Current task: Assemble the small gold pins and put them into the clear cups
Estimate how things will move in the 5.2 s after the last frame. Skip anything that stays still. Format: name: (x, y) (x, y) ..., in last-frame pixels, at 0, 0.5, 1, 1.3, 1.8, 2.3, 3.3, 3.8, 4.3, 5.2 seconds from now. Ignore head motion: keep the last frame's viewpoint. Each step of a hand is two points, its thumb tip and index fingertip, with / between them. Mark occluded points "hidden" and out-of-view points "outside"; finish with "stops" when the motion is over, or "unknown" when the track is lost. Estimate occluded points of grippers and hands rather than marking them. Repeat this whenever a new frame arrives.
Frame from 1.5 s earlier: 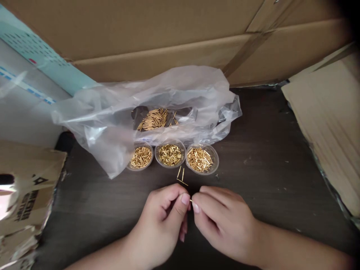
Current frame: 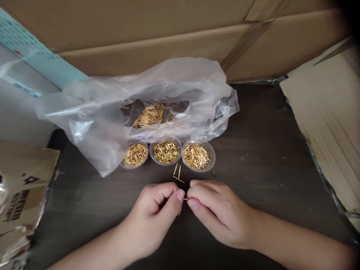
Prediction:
small gold pin: (186, 199) (188, 203) (188, 204) (187, 201) (187, 201) (187, 202) (187, 202) (188, 206) (190, 211) (192, 207)
left hand: (184, 191)/(173, 217) (186, 193)/(174, 220) (187, 194)/(175, 221) (186, 192)/(174, 219) (186, 191)/(174, 217) (186, 193)/(172, 218) (186, 193)/(175, 219) (180, 201)/(180, 217) (192, 215)/(177, 222) (188, 208)/(188, 215)
right hand: (190, 203)/(198, 214) (196, 204)/(201, 217) (197, 203)/(200, 219) (195, 202)/(199, 217) (196, 204)/(200, 218) (196, 202)/(200, 219) (192, 205)/(198, 221) (189, 202)/(202, 218) (192, 208)/(202, 223) (198, 207)/(206, 221)

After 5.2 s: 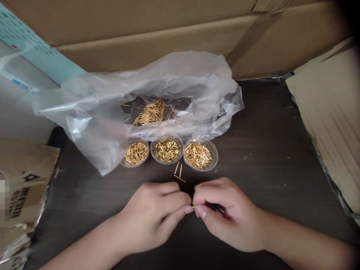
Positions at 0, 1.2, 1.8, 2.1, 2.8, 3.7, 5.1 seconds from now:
small gold pin: (193, 207) (191, 198) (193, 204) (194, 207) (195, 211) (194, 209) (193, 207)
left hand: (189, 208)/(189, 215) (188, 198)/(188, 214) (187, 203)/(183, 219) (188, 206)/(181, 222) (187, 211)/(180, 225) (189, 209)/(180, 224) (186, 210)/(183, 224)
right hand: (200, 207)/(208, 221) (199, 204)/(203, 216) (204, 212)/(210, 221) (207, 214)/(215, 221) (209, 218)/(217, 223) (206, 212)/(216, 222) (199, 208)/(215, 220)

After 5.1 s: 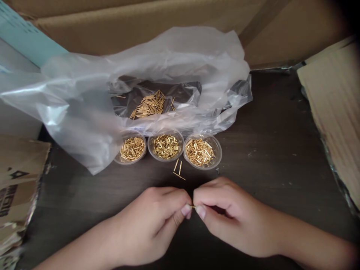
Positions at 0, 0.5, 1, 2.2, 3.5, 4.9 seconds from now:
left hand: (184, 210)/(181, 225) (184, 208)/(177, 225) (186, 209)/(186, 224) (192, 211)/(200, 211) (201, 216)/(197, 227) (195, 203)/(189, 221)
right hand: (199, 208)/(217, 222) (193, 208)/(207, 220) (194, 206)/(205, 213) (206, 193)/(197, 187) (206, 211)/(196, 207) (205, 205)/(201, 218)

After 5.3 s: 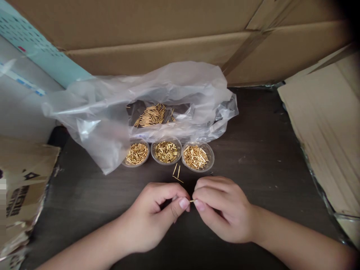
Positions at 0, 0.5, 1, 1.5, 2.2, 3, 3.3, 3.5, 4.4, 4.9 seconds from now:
small gold pin: (192, 201) (190, 201) (188, 200) (187, 199) (189, 206) (189, 209) (189, 205) (191, 205) (190, 207) (190, 209)
left hand: (190, 199)/(184, 216) (186, 200)/(183, 213) (183, 200)/(183, 211) (181, 198)/(181, 210) (177, 206)/(178, 218) (176, 206)/(176, 223) (182, 206)/(176, 220) (184, 206)/(178, 219) (184, 208)/(182, 222) (185, 208)/(182, 222)
right hand: (197, 200)/(196, 212) (195, 203)/(197, 210) (196, 201)/(194, 204) (196, 199)/(192, 202) (195, 206)/(201, 214) (194, 206)/(200, 221) (194, 204)/(201, 217) (192, 204)/(199, 214) (189, 211)/(197, 215) (191, 215)/(193, 219)

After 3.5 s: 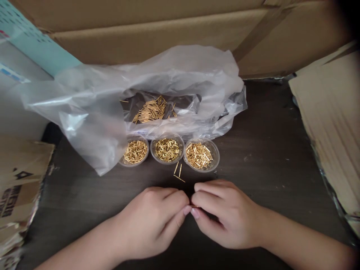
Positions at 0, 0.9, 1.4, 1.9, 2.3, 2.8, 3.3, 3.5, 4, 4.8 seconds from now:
small gold pin: (193, 206) (192, 208) (192, 212) (193, 212) (192, 211) (193, 211) (194, 211) (193, 212) (196, 216) (197, 218)
left hand: (186, 208)/(179, 221) (186, 210)/(183, 224) (187, 211)/(183, 226) (187, 210)/(184, 225) (187, 209)/(182, 224) (188, 211)/(183, 226) (188, 209)/(185, 221) (189, 210)/(187, 220) (185, 213)/(189, 217) (185, 217)/(191, 219)
right hand: (194, 206)/(202, 216) (191, 214)/(199, 217) (193, 218)/(196, 222) (194, 216)/(201, 228) (196, 212)/(202, 222) (200, 211)/(206, 222) (204, 212)/(207, 222) (206, 212)/(208, 225) (208, 220)/(212, 233) (204, 220)/(219, 230)

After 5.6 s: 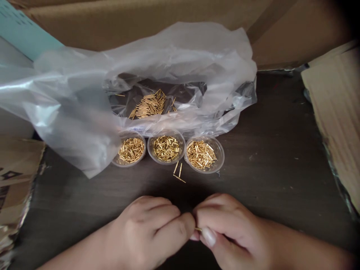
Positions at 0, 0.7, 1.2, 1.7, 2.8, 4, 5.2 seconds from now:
small gold pin: (198, 229) (194, 215) (193, 211) (193, 208) (196, 210) stops
left hand: (182, 228)/(189, 234) (181, 217)/(190, 221) (185, 212)/(184, 230) (186, 209)/(190, 227) (189, 210)/(193, 225) (178, 216)/(190, 231) (187, 209)/(191, 224)
right hand: (208, 235)/(212, 249) (200, 216)/(225, 229) (202, 216)/(214, 234) (201, 211)/(220, 229) (204, 208)/(220, 224) (205, 211)/(221, 224) (203, 215)/(213, 238)

